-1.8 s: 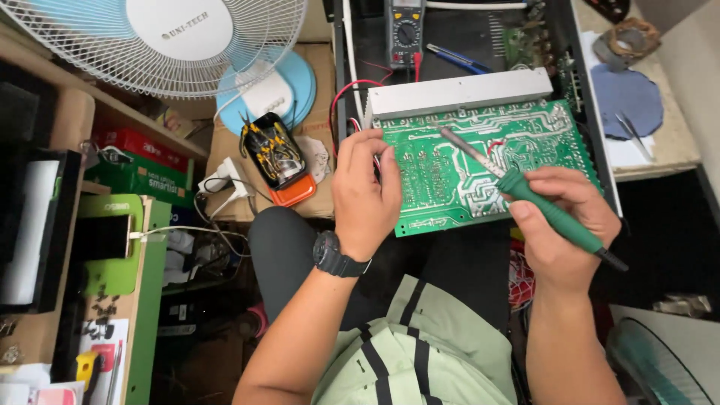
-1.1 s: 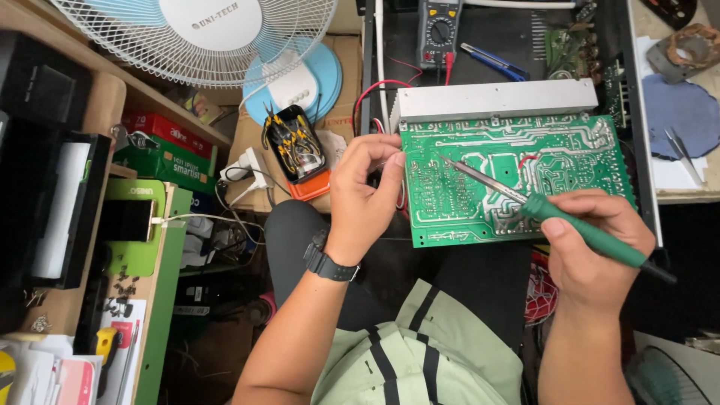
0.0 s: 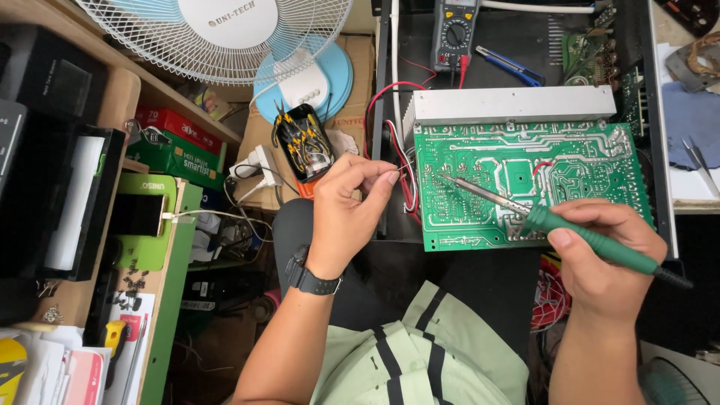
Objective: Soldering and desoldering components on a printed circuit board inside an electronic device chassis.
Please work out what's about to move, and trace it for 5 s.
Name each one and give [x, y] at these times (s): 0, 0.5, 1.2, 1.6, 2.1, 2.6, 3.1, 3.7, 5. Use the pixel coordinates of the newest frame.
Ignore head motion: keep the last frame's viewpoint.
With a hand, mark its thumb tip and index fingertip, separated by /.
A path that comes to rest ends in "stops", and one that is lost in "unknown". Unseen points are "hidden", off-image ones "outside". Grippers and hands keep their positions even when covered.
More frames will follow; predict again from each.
green-handled soldering iron: [542, 219] [545, 217] [555, 206] [561, 202] [510, 194] [500, 180] [561, 131] [586, 112] [600, 94]
green circuit board with aluminium heatsink: [528, 177] [528, 177] [528, 177] [525, 175] [521, 166] [520, 154] [513, 130] [494, 117] [496, 107]
left hand: [392, 175]/[395, 171] [396, 179]/[387, 188] [401, 184]/[406, 177] [435, 198]/[418, 220] [434, 188]/[429, 202] [460, 164]/[456, 180] [452, 154]/[459, 164] [461, 123]/[468, 117] [468, 111]/[476, 100]
right hand: [556, 229]/[569, 215] [559, 227]/[574, 212] [577, 222]/[586, 204] [597, 254]/[585, 202] [464, 232]/[486, 214] [457, 199]/[470, 197] [494, 147]/[520, 158] [517, 138]/[550, 154] [531, 120]/[571, 132]

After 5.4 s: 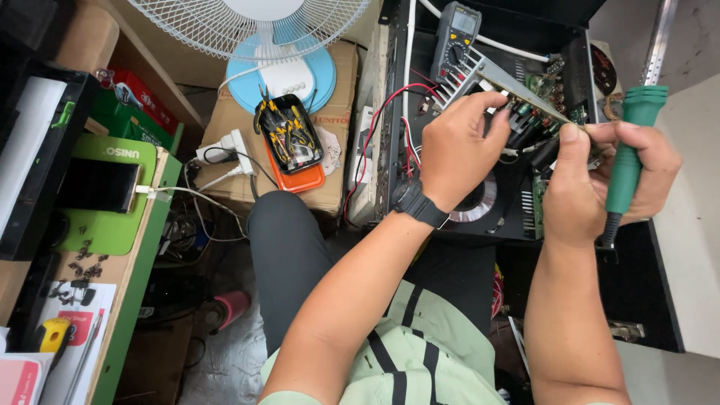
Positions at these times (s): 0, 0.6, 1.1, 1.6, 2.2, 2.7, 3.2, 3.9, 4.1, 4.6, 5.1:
green-handled soldering iron: [645, 105] [647, 99] [641, 105] [583, 158] [550, 182] [550, 181] [542, 168] outside [713, 163] [704, 120] [707, 110]
green circuit board with aluminium heatsink: [549, 110] [544, 109] [549, 113] [564, 140] [584, 145] [584, 144] [584, 144] [570, 149] [580, 143] [593, 128] [598, 124]
left hand: [500, 115]/[505, 101] [506, 109]/[513, 100] [504, 112]/[511, 102] [479, 140]/[482, 128] [468, 155]/[468, 146] [450, 155]/[455, 138] [485, 157]/[502, 167] [483, 155]/[495, 165] [494, 134]/[507, 144] [512, 101]/[517, 109] [521, 91]/[521, 101]
right hand: [576, 123]/[620, 131] [580, 120]/[623, 126] [577, 126]/[617, 132] [541, 151]/[557, 173] [521, 185]/[541, 198] [523, 182]/[542, 194] [525, 183]/[541, 184] outside outside [692, 112]/[672, 137] [694, 110]/[673, 128]

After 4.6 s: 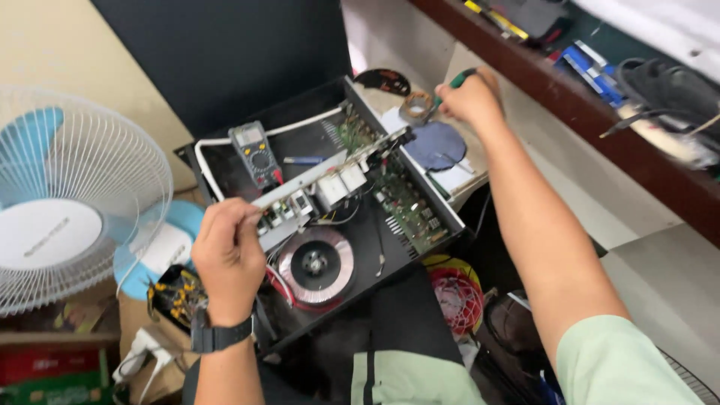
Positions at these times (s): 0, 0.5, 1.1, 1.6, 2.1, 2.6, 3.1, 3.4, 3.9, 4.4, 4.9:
green-handled soldering iron: [456, 83] [449, 78] [429, 95] stops
green circuit board with aluminium heatsink: [328, 180] [330, 175] [331, 161] [314, 165] [301, 156] [286, 161] [278, 160] [265, 163] [282, 155] stops
left hand: [245, 211]/[255, 212] [246, 200]/[254, 205] [236, 194]/[251, 195] [237, 182]/[244, 182] [220, 176]/[222, 173] [212, 197]/[212, 184] [223, 209]/[218, 191] [223, 208]/[224, 196] stops
right hand: [440, 86]/[443, 110] [436, 86]/[435, 106] [407, 86]/[416, 91] [333, 139]/[316, 136] [289, 125]/[285, 128] [270, 130]/[270, 133] [263, 132]/[256, 137] [248, 154]/[240, 156] [242, 214]/[228, 204] stops

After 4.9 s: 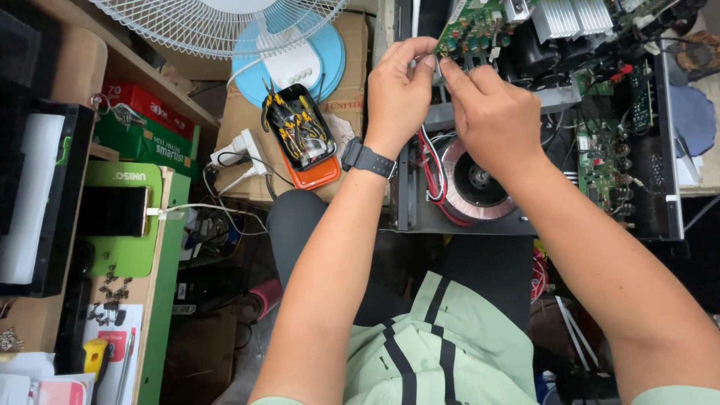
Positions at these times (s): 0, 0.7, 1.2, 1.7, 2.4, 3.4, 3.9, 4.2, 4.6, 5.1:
green circuit board with aluminium heatsink: [551, 28] [552, 32] [551, 32] [552, 32] [552, 32] [555, 32] [556, 28] [544, 35] [545, 46] [553, 89]
left hand: [428, 60]/[439, 45] [426, 59]/[437, 47] [427, 58]/[436, 47] [429, 59]/[442, 46] [429, 60]/[441, 48] [432, 60]/[442, 39] [425, 56]/[428, 28] [404, 61]/[410, 52] [414, 62]/[419, 69] [433, 69]/[435, 78]
right hand: [454, 79]/[445, 62] [475, 90]/[447, 63] [476, 94]/[447, 60] [471, 93]/[446, 60] [471, 97]/[445, 61] [470, 99]/[446, 63] [481, 84]/[466, 64] outside outside [572, 62]/[564, 55]

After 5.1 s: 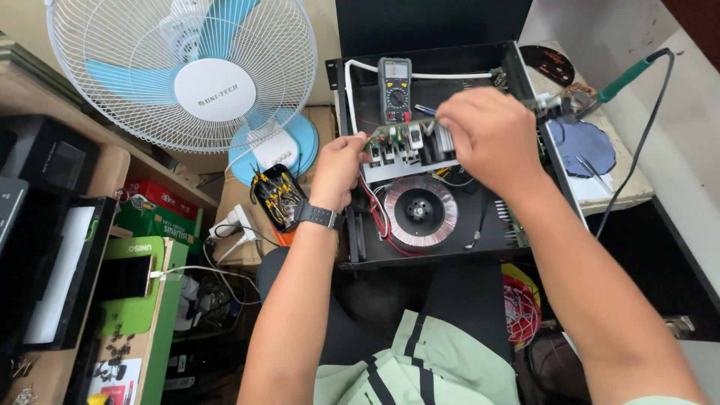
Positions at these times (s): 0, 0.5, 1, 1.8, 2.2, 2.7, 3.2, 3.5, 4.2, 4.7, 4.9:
green-handled soldering iron: [608, 93] [608, 93] [608, 93] [608, 93] [608, 93] [608, 93] [608, 93] [608, 93] [623, 76] [683, 97] [703, 169]
green circuit board with aluminium heatsink: [444, 137] [464, 169] [463, 185] [469, 181] [471, 179] [465, 178] [476, 178] [458, 184] stops
left hand: [362, 136]/[368, 143] [373, 158]/[374, 147] [375, 172]/[377, 158] [381, 171]/[385, 165] [380, 172]/[385, 166] [378, 168]/[376, 160] [407, 168]/[434, 147] [429, 177]/[439, 167] [445, 187]/[440, 194] [424, 182]/[429, 180] [410, 177]/[413, 176]
right hand: [443, 118]/[439, 115] [458, 199]/[446, 199] [450, 226]/[446, 225] [462, 221]/[455, 220] [467, 210]/[452, 208] [460, 200]/[450, 201] [464, 186]/[456, 180] [530, 161]/[528, 155] [617, 77]/[643, 66] [682, 98]/[685, 85] [719, 201]/outside

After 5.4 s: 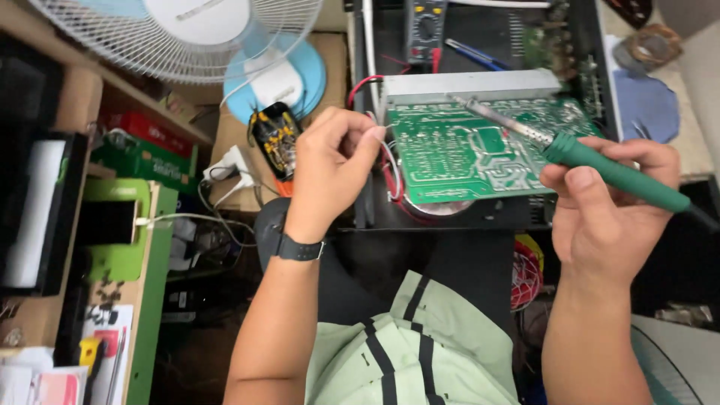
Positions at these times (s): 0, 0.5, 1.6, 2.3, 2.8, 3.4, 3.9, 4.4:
green-handled soldering iron: [566, 150] [529, 146] [526, 162] [519, 165] [516, 164] [515, 163] [518, 168] [512, 173]
green circuit board with aluminium heatsink: [491, 142] [491, 142] [491, 142] [491, 142] [491, 142] [498, 150] stops
thin solder wire: [389, 126] [391, 138] [407, 140] [407, 141] [407, 143] [408, 144] hidden hidden
left hand: [378, 131]/[378, 139] [375, 143]/[372, 152] [391, 141]/[392, 140] [396, 140]/[393, 141] [395, 145]/[394, 141] [394, 147]/[395, 149] [396, 149]/[398, 151] [396, 149]/[400, 147]
right hand: [582, 166]/[613, 154] [551, 146]/[564, 142] [549, 166]/[551, 162] [540, 169]/[547, 164] [537, 169]/[544, 164] [529, 174]/[544, 161] [532, 181]/[545, 168] [516, 178]/[534, 166]

